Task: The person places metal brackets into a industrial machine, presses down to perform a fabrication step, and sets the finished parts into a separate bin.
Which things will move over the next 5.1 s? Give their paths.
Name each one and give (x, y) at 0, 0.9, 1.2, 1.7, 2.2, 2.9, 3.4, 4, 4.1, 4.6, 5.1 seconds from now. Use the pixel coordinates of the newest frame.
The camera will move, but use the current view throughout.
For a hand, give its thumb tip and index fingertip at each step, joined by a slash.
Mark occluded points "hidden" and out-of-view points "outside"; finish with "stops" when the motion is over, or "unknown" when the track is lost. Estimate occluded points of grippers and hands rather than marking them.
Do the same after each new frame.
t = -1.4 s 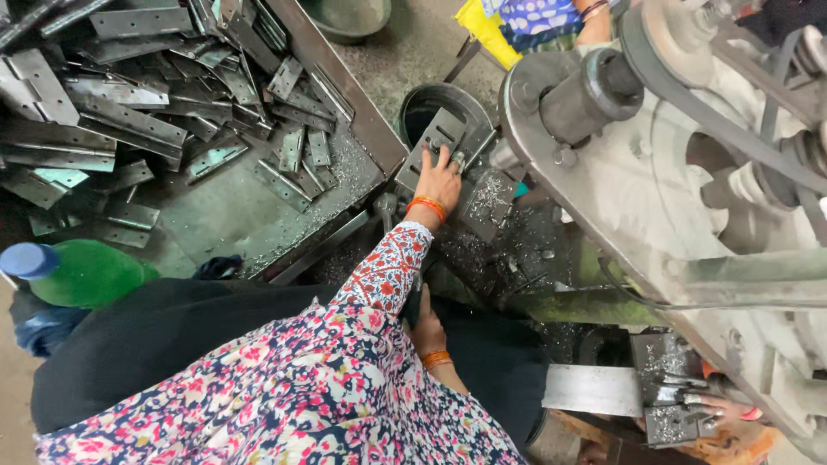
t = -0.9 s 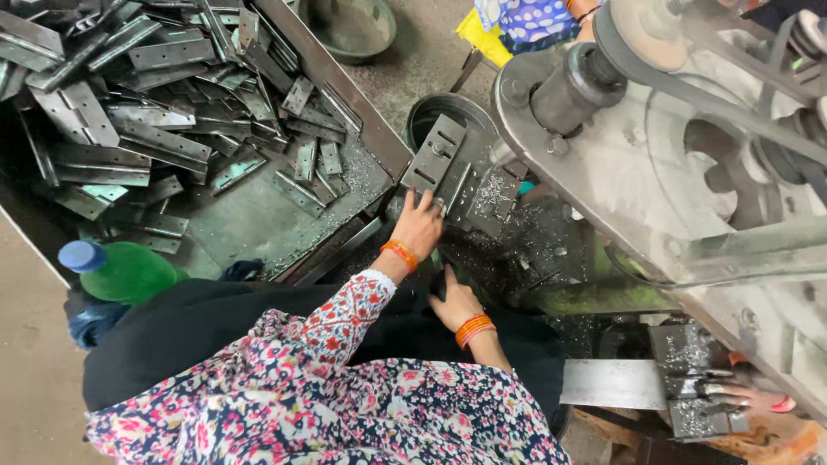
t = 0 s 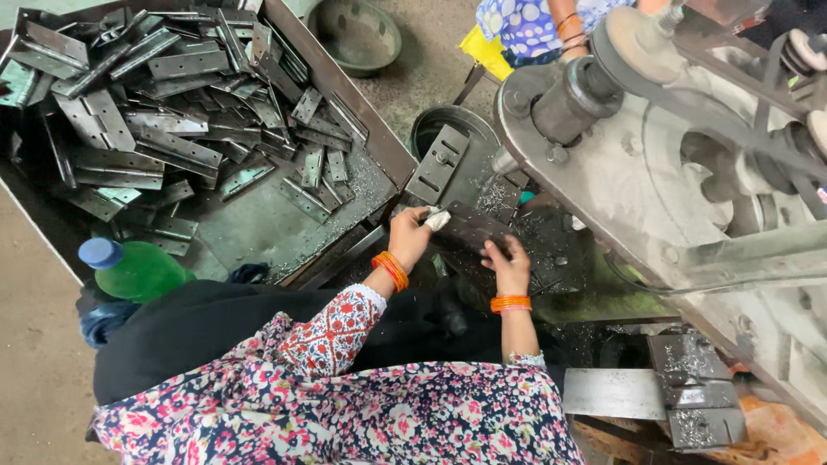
steel hinge bracket: (437, 220) (449, 192) (449, 193) (453, 190) (454, 187) (455, 179) (459, 171) (461, 175) (463, 174) stops
machine lever with black handle: (448, 305) (439, 266) (427, 295) (437, 279) (423, 301) (421, 304) (427, 293) (435, 287) (431, 295) (434, 286) (430, 300)
left hand: (440, 218)/(437, 209) (433, 219)/(437, 211) (435, 217)/(437, 210) (440, 218)/(438, 213) (438, 217)/(438, 209) (440, 211)/(438, 206) (447, 204)/(445, 198) (446, 211)/(447, 205) (447, 210)/(447, 205) (446, 206)/(446, 201) (450, 202)/(450, 196)
right hand: (490, 243)/(499, 233) (434, 281)/(454, 253) (417, 313)/(440, 278) (431, 295)/(451, 263) (417, 321)/(441, 282) (414, 322)/(434, 285) (418, 313)/(437, 275) (429, 304)/(449, 271) (423, 317)/(444, 280) (429, 305)/(446, 272) (424, 319)/(444, 279)

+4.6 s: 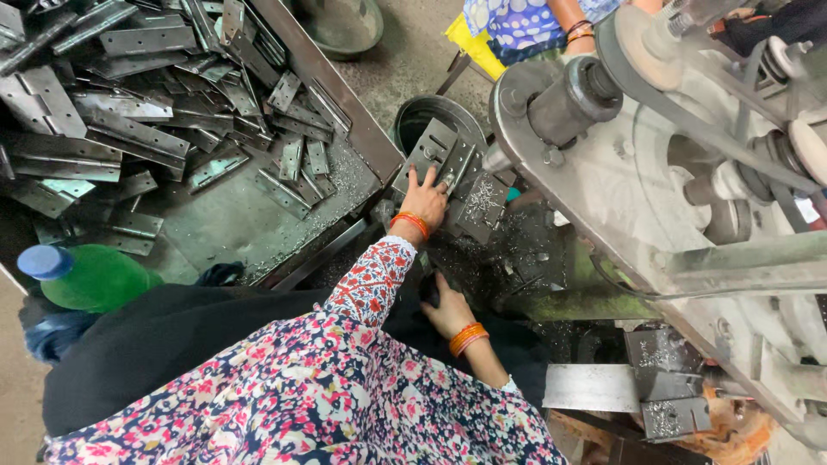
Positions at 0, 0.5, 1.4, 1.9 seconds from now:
left hand: (441, 204)/(440, 197) (445, 199)/(444, 193) (447, 203)/(445, 199) (456, 190)/(453, 186)

